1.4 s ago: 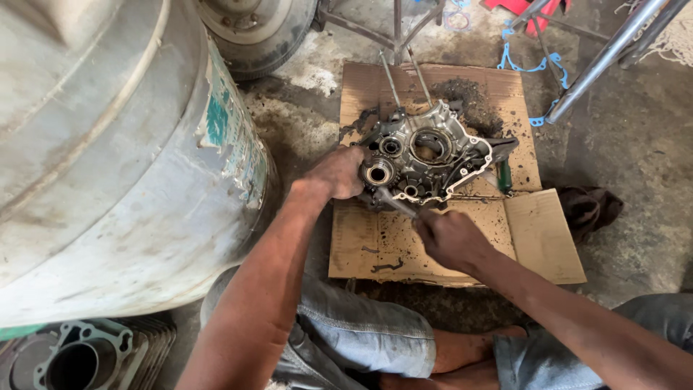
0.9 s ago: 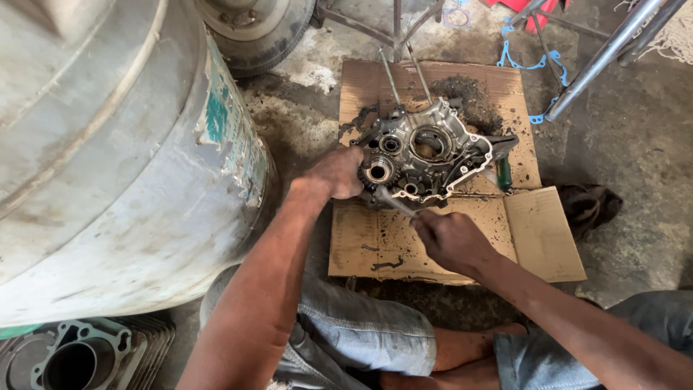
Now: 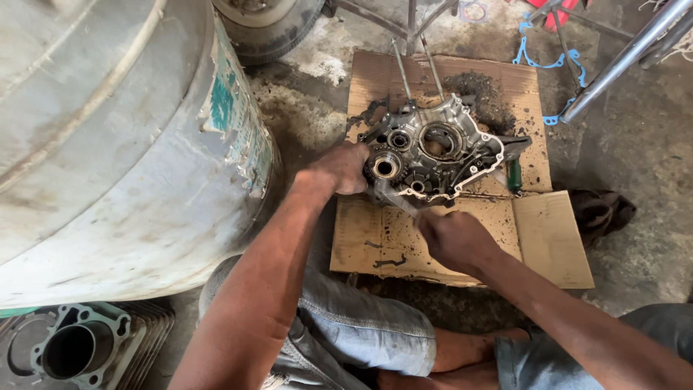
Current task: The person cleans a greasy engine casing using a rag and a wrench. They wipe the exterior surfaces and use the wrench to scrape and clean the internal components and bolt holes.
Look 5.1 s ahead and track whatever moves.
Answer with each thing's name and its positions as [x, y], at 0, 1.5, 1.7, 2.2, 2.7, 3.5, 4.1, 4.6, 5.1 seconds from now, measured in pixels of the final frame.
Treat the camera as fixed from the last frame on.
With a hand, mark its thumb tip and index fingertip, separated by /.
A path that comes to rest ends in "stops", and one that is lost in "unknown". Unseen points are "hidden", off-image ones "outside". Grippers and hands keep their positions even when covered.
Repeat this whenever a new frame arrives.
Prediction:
silver open-end wrench: [400, 202] [408, 198] [407, 201] [415, 184] [415, 182] [414, 190] [411, 185] [384, 148] [382, 140]
left hand: [356, 187]/[361, 167] [363, 188]/[369, 173] [360, 187]/[371, 172] [356, 185]/[382, 160] [356, 183]/[391, 150] [350, 181]/[378, 129] [349, 164]/[362, 111] [334, 174]/[343, 133] [329, 169]/[332, 147]
right hand: [421, 226]/[421, 224] [422, 216]/[422, 222] [422, 216]/[427, 224] [428, 212]/[431, 218] [431, 208]/[435, 218] [430, 215]/[433, 224] [428, 207]/[433, 216] [406, 165]/[410, 167] [416, 163]/[407, 160]

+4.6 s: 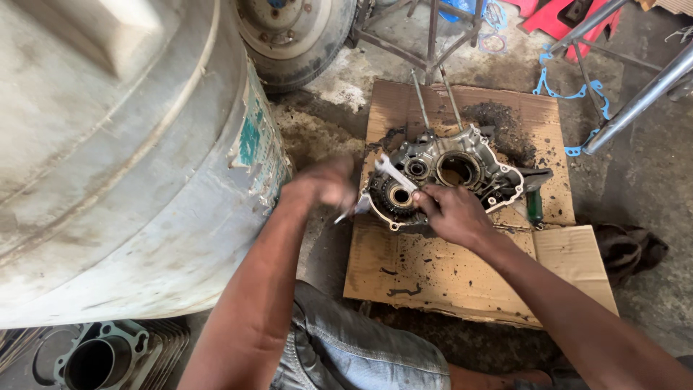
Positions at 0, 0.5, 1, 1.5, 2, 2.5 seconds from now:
silver open-end wrench: [400, 179] [398, 171] [399, 167] [405, 154] [396, 158] [392, 159]
left hand: [350, 204]/[360, 164] [345, 199]/[349, 177] [347, 192]/[352, 170] [350, 188]/[352, 169] [349, 188]/[360, 162] [351, 172]/[359, 154]
right hand: [421, 197]/[425, 198] [431, 194]/[423, 191] [427, 190]/[419, 187] [433, 188]/[425, 173] [419, 179]/[414, 179] [420, 191]/[408, 183]

